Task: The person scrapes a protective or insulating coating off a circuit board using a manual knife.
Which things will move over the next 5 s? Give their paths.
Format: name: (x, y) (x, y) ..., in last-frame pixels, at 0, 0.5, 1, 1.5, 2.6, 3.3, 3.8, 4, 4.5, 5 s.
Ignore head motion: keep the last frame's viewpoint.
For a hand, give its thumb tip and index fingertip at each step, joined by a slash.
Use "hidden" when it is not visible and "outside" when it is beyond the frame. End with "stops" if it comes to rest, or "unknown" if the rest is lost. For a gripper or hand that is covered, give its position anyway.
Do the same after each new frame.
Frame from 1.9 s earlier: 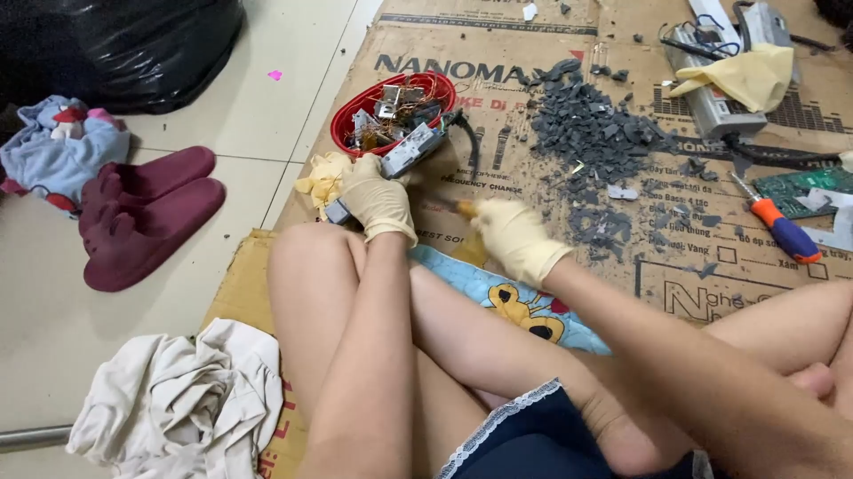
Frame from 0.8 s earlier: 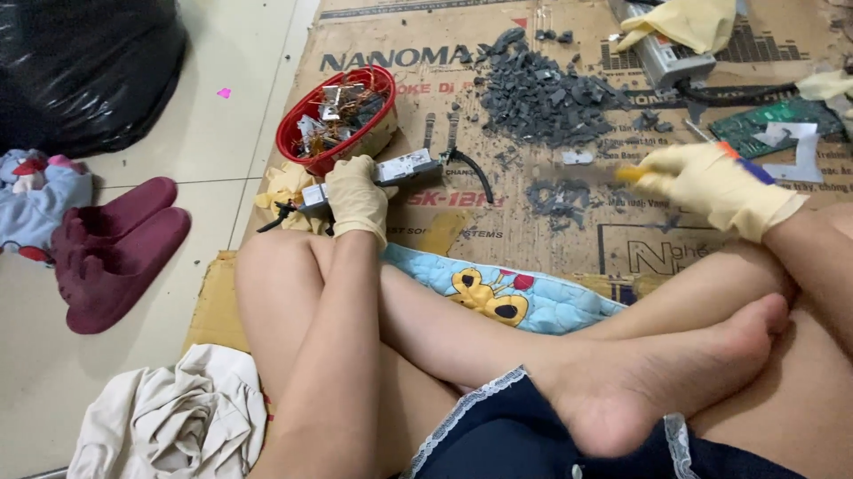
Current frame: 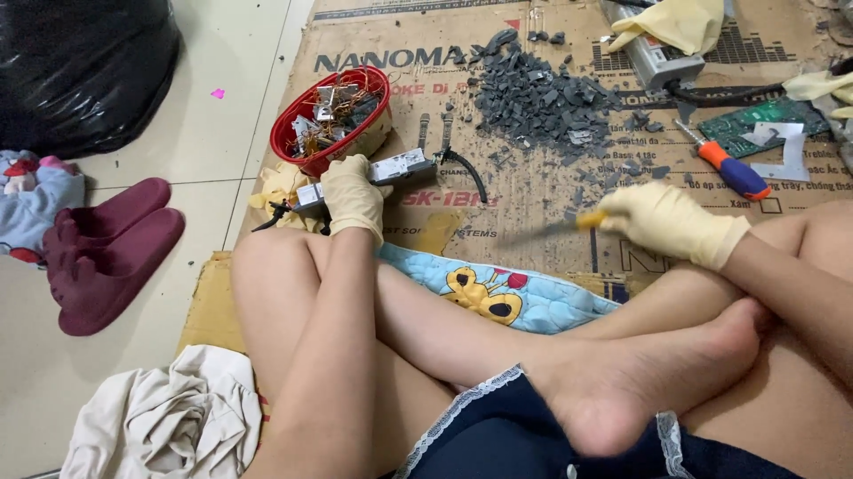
yellow-handled knife: (580, 221) (528, 220) (593, 176) (645, 142) hidden (661, 265) (671, 250) (626, 212) (581, 211) (609, 217)
right hand: (608, 225)/(602, 222) (553, 230)/(556, 225) (623, 189)/(617, 192) (672, 160)/(673, 155) (638, 258)/(638, 261) (586, 257)/(586, 256) (572, 266)/(578, 252) (559, 250)/(573, 232) (536, 224)/(531, 221) (615, 195)/(599, 195)

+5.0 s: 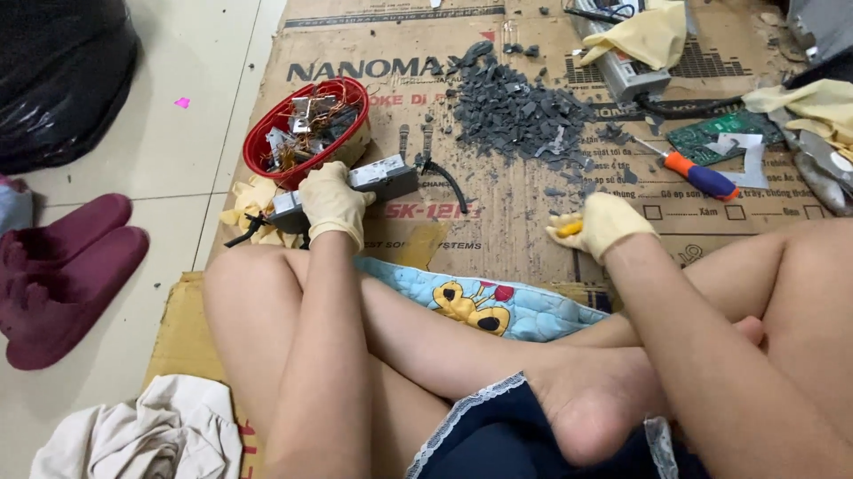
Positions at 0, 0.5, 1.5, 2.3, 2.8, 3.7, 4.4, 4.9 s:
yellow-handled knife: (586, 222) (646, 217) (612, 248) (596, 210) (528, 177) (617, 125) (646, 165) (559, 195)
right hand: (592, 201)/(576, 202) (607, 251)/(616, 253) (578, 268)/(577, 275) (565, 239)/(564, 260) (527, 210)/(541, 217) (646, 138)/(652, 139) (679, 170)/(660, 162) (588, 195)/(584, 191)

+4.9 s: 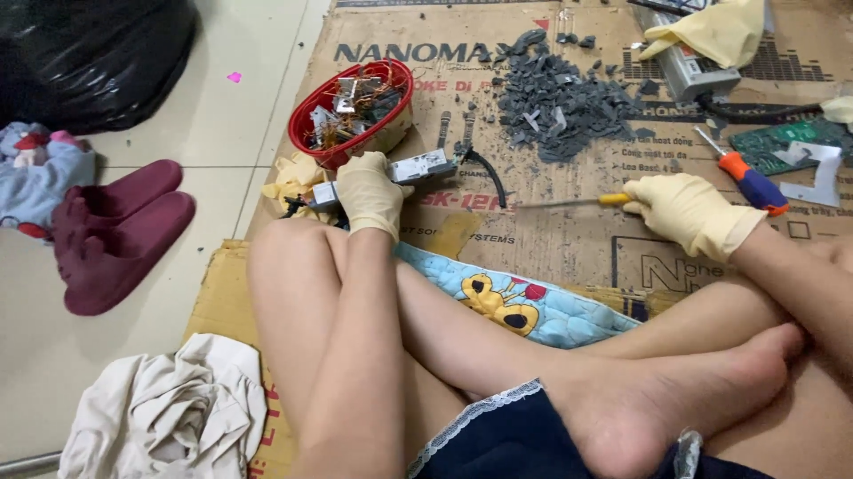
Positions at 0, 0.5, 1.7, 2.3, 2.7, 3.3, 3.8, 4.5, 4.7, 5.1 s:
gray coated circuit board with black cables: (384, 178) (355, 153) (367, 161) (374, 160) (379, 163) (426, 187) (495, 224) (530, 215) stops
yellow-handled knife: (602, 200) (579, 172) (512, 170) (577, 184) (573, 179) (690, 170) (627, 181) (614, 183) (614, 167) (614, 176)
left hand: (403, 192)/(387, 176) (379, 157)/(347, 156) (395, 167)/(366, 155) (406, 170)/(372, 153) (412, 174)/(379, 156) (441, 196)/(430, 184) (503, 241)/(499, 219) (557, 233)/(538, 208) stops
right hand: (634, 202)/(630, 197) (590, 189)/(599, 193) (518, 193)/(531, 203) (577, 208)/(591, 222) (581, 203)/(597, 213) (710, 195)/(722, 197) (651, 200)/(661, 200) (644, 194)/(647, 198) (641, 192)/(653, 198) (644, 189)/(651, 193)

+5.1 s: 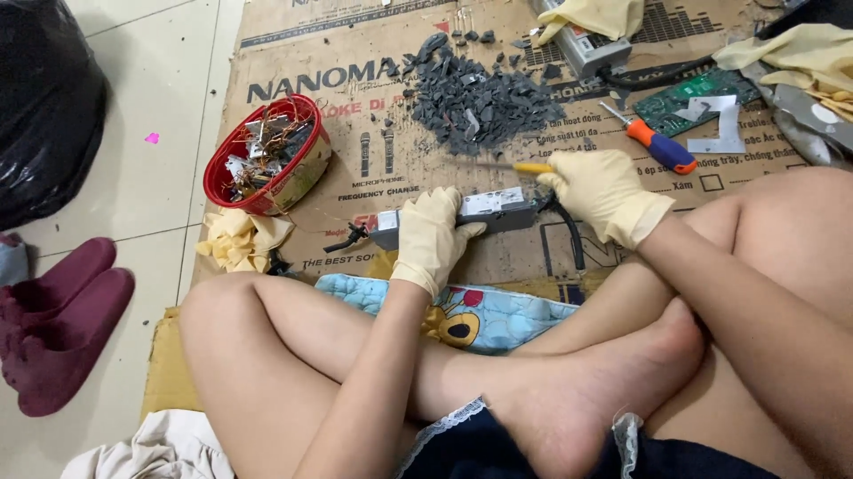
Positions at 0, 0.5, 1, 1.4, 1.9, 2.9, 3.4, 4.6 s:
gray coated circuit board with black cables: (453, 218) (456, 220) (439, 225) (445, 213) (438, 202) (443, 202) (438, 206) (436, 201)
yellow-handled knife: (518, 168) (496, 223) (533, 164) (495, 198) (503, 176) (420, 151) (442, 211) (547, 125)
left hand: (483, 233)/(458, 210) (429, 251)/(392, 224) (415, 238)/(385, 227) (413, 219)/(387, 206) (398, 187)/(390, 194) (303, 224)/(305, 206) (295, 213)/(306, 198) (362, 198)/(361, 209)
right hand: (547, 176)/(556, 177) (500, 242)/(519, 242) (505, 231)/(516, 236) (505, 217)/(511, 231) (487, 220)/(507, 230) (422, 213)/(434, 232) (431, 249)/(445, 262) (542, 190)/(562, 204)

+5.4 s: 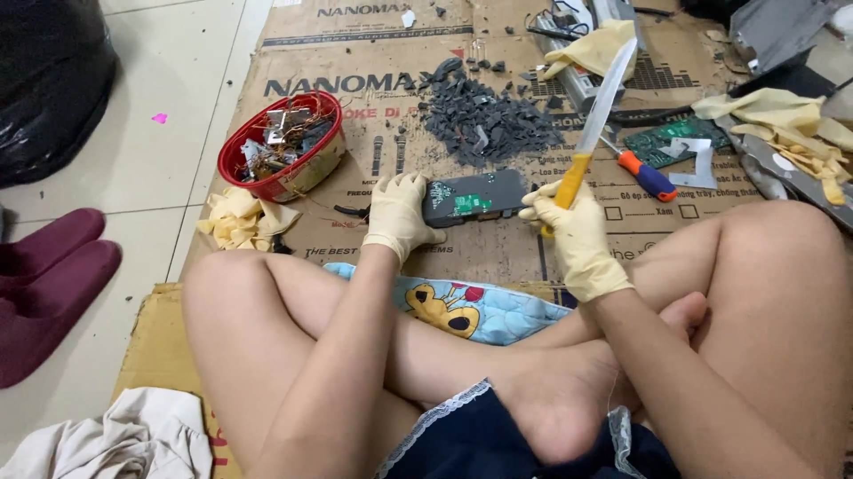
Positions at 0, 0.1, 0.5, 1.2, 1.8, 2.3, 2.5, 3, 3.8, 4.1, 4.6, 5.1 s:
yellow-handled knife: (582, 156) (574, 161) (553, 155) (502, 215) (497, 213) (478, 196) (488, 191) (491, 219) (492, 211) (492, 205) (489, 203) (484, 210)
left hand: (449, 236)/(425, 184) (448, 235)/(424, 189) (457, 244)/(423, 204) (454, 230)/(409, 214) stops
right hand: (538, 195)/(549, 189) (532, 200)/(540, 193) (562, 165)/(536, 176) (504, 219)/(522, 232) (496, 219)/(515, 230) (475, 198)/(497, 212) (482, 191)/(500, 206) (495, 216)/(511, 237) (495, 214)/(509, 227) (492, 209)/(511, 223) (488, 208)/(505, 225) (488, 214)/(506, 229)

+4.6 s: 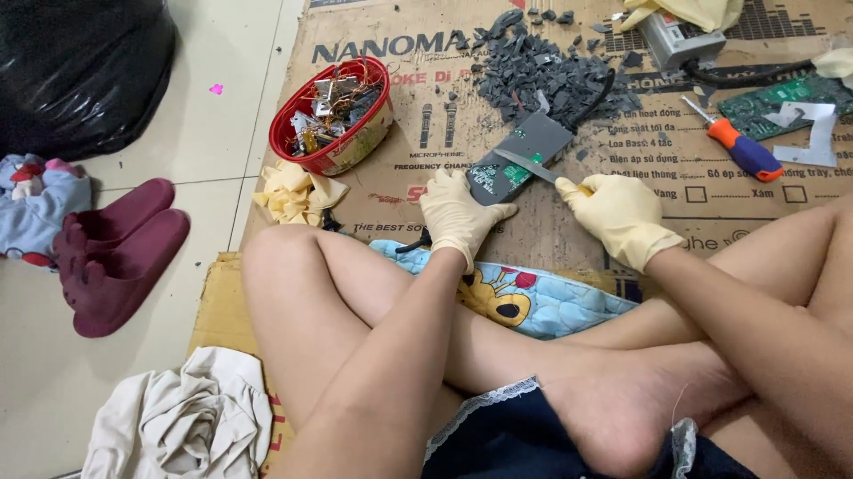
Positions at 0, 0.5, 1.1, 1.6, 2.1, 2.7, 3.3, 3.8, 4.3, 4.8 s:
gray coated circuit board with black cables: (507, 172) (508, 174) (506, 174) (507, 174) (502, 174) (508, 173) (544, 186) stops
yellow-handled knife: (560, 182) (554, 190) (560, 194) (564, 186) (649, 188) (658, 188) stops
blue and orange screwdriver: (729, 136) (729, 136) (729, 136) (729, 136) (729, 136) (722, 144) (594, 220) (592, 213) (587, 210) (587, 201)
left hand: (515, 211)/(469, 188) (515, 210)/(469, 189) (518, 214)/(470, 188) (518, 212)/(470, 188) (532, 215)/(534, 158) (512, 202)/(462, 156) (571, 210)/(507, 192) (565, 201)/(511, 194) (563, 202)/(510, 186) (564, 201)/(508, 186)
right hand: (558, 186)/(576, 204) (557, 193)/(576, 208) (566, 195)/(582, 212) (566, 183)/(586, 202) (683, 164)/(690, 187) (715, 150)/(755, 154) (594, 216)/(595, 202) (591, 210)/(589, 204) (587, 206)/(588, 197) (595, 197)/(581, 188)

